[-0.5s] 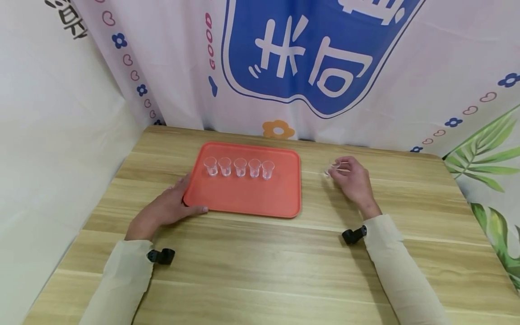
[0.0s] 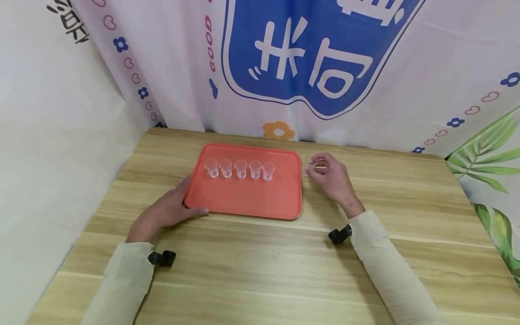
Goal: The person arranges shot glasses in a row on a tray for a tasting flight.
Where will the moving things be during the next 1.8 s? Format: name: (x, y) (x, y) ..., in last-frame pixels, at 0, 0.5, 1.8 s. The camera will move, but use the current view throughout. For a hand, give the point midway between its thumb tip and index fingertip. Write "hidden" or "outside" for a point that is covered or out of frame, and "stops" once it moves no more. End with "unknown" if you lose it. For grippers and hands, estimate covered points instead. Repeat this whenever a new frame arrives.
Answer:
clear shot glass: (310, 169) (291, 172) (282, 172)
right hand: (299, 166) (283, 170) (275, 174)

